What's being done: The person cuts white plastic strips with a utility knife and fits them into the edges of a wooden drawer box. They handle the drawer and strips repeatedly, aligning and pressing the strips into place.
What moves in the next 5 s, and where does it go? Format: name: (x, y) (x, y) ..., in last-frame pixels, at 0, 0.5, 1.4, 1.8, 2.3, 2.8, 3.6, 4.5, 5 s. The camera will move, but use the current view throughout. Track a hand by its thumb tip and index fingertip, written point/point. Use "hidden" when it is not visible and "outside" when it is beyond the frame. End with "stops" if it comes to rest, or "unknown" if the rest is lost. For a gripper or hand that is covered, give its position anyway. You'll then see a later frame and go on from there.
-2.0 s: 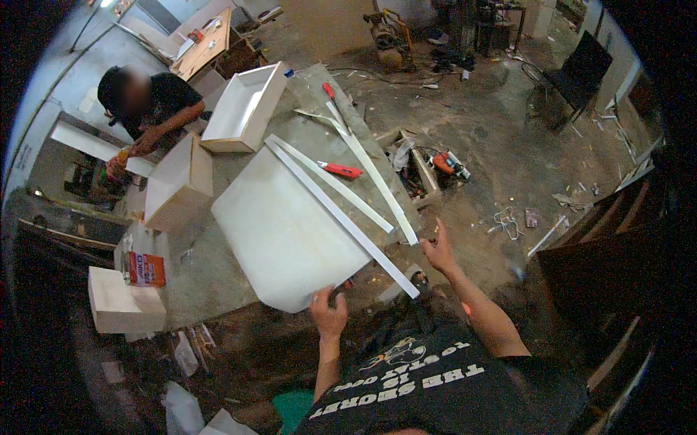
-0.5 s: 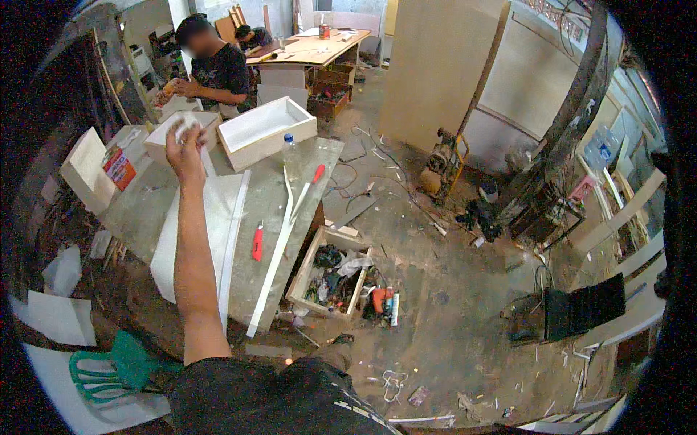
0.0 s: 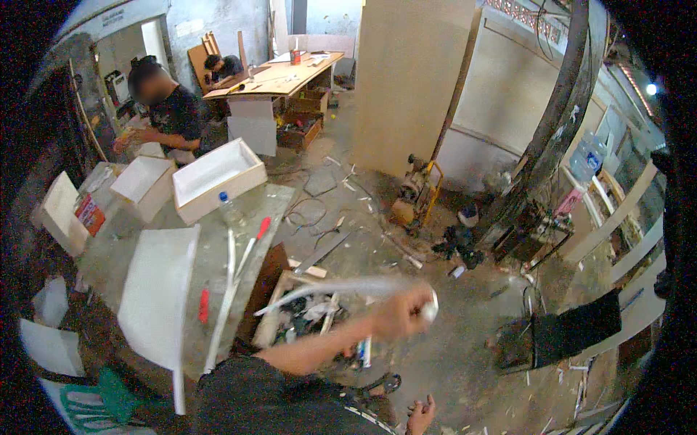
white plastic edging strip: (354, 286) (512, 315) (468, 207) (410, 183) (364, 155) (309, 153) (276, 145) (265, 147) (260, 143)
wooden drawer box with white lining: (219, 177) (219, 177) (219, 177) (219, 177) (219, 177) (219, 177) (223, 195) (223, 178) (226, 176)
left hand: (423, 319)/(426, 307) (513, 333)/(521, 331) (433, 192)/(443, 194) (371, 162)/(373, 161) (312, 143)/(319, 142) (304, 143)/(294, 148) (223, 207)/(207, 217) (240, 191)/(238, 212) (237, 222)/(232, 242)
right hand: (418, 405)/(429, 397) (501, 308)/(504, 297) (449, 180)/(453, 169) (449, 168)/(449, 167) (412, 131)/(410, 134) (328, 141)/(320, 135) (283, 144)/(280, 147) (273, 143)/(272, 148) (268, 142)/(262, 144)

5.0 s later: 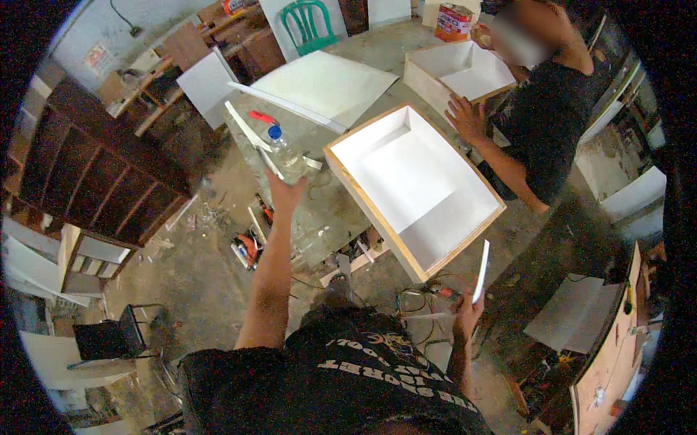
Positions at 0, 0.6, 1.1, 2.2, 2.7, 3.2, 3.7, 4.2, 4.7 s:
white plastic edging strip: (480, 277) (431, 272) (396, 229) (351, 199) (356, 200) (355, 202) (355, 202) (358, 204) (363, 223)
clear plastic bottle with blue cap: (285, 153) (279, 138) (276, 123) stops
left hand: (307, 179)/(275, 163) (299, 153)/(276, 144) (343, 194)/(353, 175) (320, 150)/(321, 150) (322, 153)/(322, 155) (321, 152)/(320, 155) (320, 153)/(320, 155) (318, 154)/(318, 155) (308, 151)/(309, 152)
right hand: (467, 291)/(474, 280) (413, 297)/(426, 288) (380, 252)/(397, 248) (392, 256)/(404, 242) (401, 257)/(414, 241) (401, 257)/(413, 242) (403, 256)/(414, 242) (406, 260)/(418, 243) (415, 281)/(433, 264)

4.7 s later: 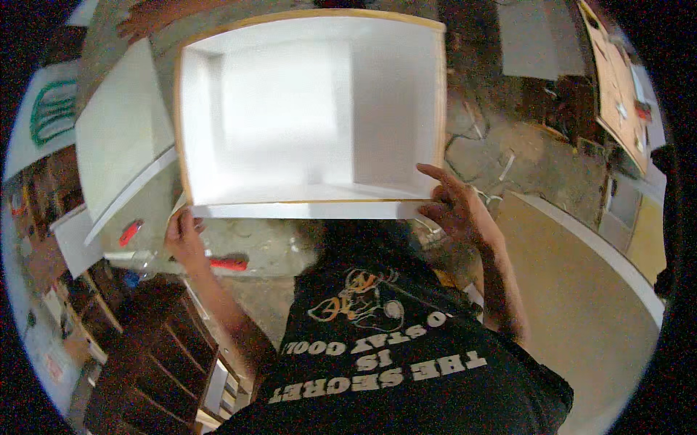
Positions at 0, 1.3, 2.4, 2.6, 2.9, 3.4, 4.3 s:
right hand: (425, 212)/(422, 171) (441, 207)/(441, 167) (460, 212)/(459, 175) (462, 209)/(461, 174) (456, 205)/(456, 172) (450, 205)/(450, 175) (441, 208)/(442, 179)

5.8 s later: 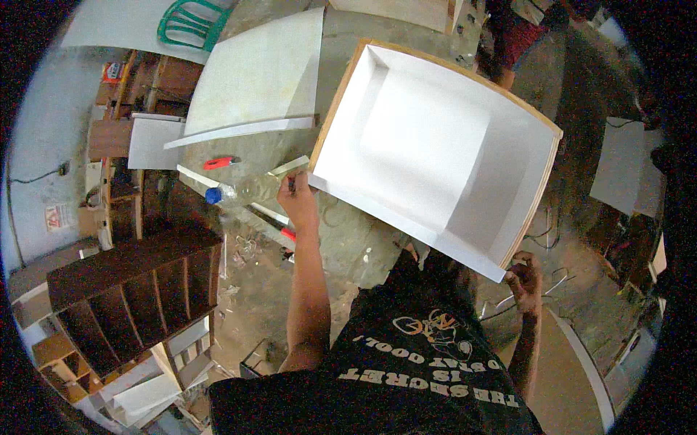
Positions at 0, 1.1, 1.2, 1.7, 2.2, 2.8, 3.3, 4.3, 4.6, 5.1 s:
white plastic edging strip: (403, 224) (416, 219) (422, 224) (405, 215) (415, 219) (417, 226) (417, 226) (417, 226) (417, 226) (401, 210)
left hand: (300, 172)/(304, 173) (351, 185)/(305, 196) (391, 207)/(346, 212) (407, 210)/(375, 205) (478, 242)/(423, 224) (447, 309)/(452, 258) (501, 299)/(498, 284) (467, 282)/(462, 273) (453, 292)/(449, 269) (468, 227)/(454, 197)
right hand: (507, 272)/(516, 256) (534, 228)/(530, 218) (524, 223)/(520, 214) (499, 214)/(501, 207) (499, 202)/(501, 199) (492, 239)/(491, 216) (590, 354)/(593, 341) (521, 319)/(519, 308) (659, 249)/(659, 230) (489, 212)/(490, 180)

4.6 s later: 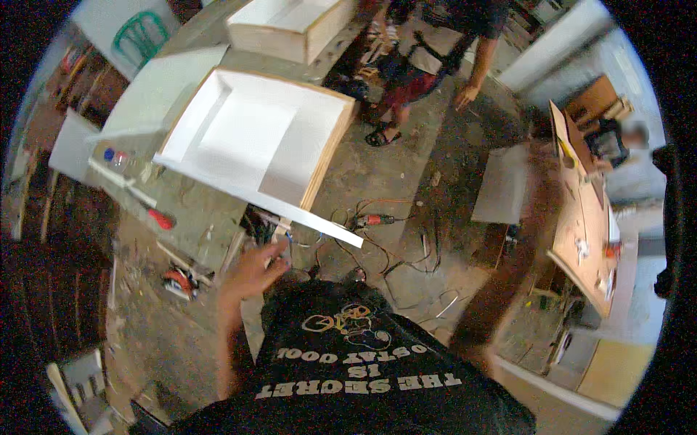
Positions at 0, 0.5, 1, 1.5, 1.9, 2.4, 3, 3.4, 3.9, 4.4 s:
white plastic edging strip: (256, 199) (239, 193) (227, 197) (238, 208) (231, 213) (227, 191) (236, 191) (240, 194) (205, 179) (211, 188)
left hand: (285, 265)/(283, 248) (291, 196)/(278, 172) (275, 186)/(250, 165) (198, 150)/(175, 142) (169, 140)/(152, 134) (298, 186)/(272, 153) (201, 152)/(182, 135) (183, 138)/(167, 124) (248, 183)/(228, 154) (246, 195)/(223, 174)
right hand: (514, 172)/(508, 159) (314, 188)/(324, 174) (303, 205)/(307, 190) (311, 210)/(309, 196) (291, 209)/(298, 194) (297, 203)/(303, 188) (300, 194)/(299, 182) (288, 201)/(295, 187) (296, 208)/(295, 193) (297, 206)/(300, 192)

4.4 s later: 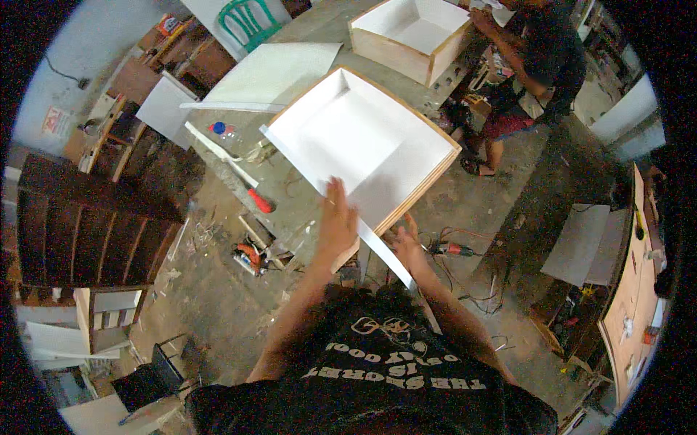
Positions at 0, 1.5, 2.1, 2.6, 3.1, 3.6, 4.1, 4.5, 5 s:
white plastic edging strip: (325, 191) (334, 198) (336, 211) (335, 221) (350, 226) (343, 212) stops
left hand: (358, 207)/(340, 181) (324, 185)/(300, 176) (366, 266)/(333, 232) (352, 236)/(339, 214) (391, 270)/(384, 235) (371, 267)/(356, 248) (378, 236)/(345, 219) (382, 236)/(342, 214) (381, 236)/(338, 219)
right hand: (401, 227)/(405, 213) (400, 240)/(404, 228) (375, 232)/(394, 212) (378, 233)/(393, 209) (378, 236)/(391, 212) (398, 232)/(400, 204) (412, 234)/(410, 200) (397, 196)/(413, 154) (378, 226)/(382, 185)

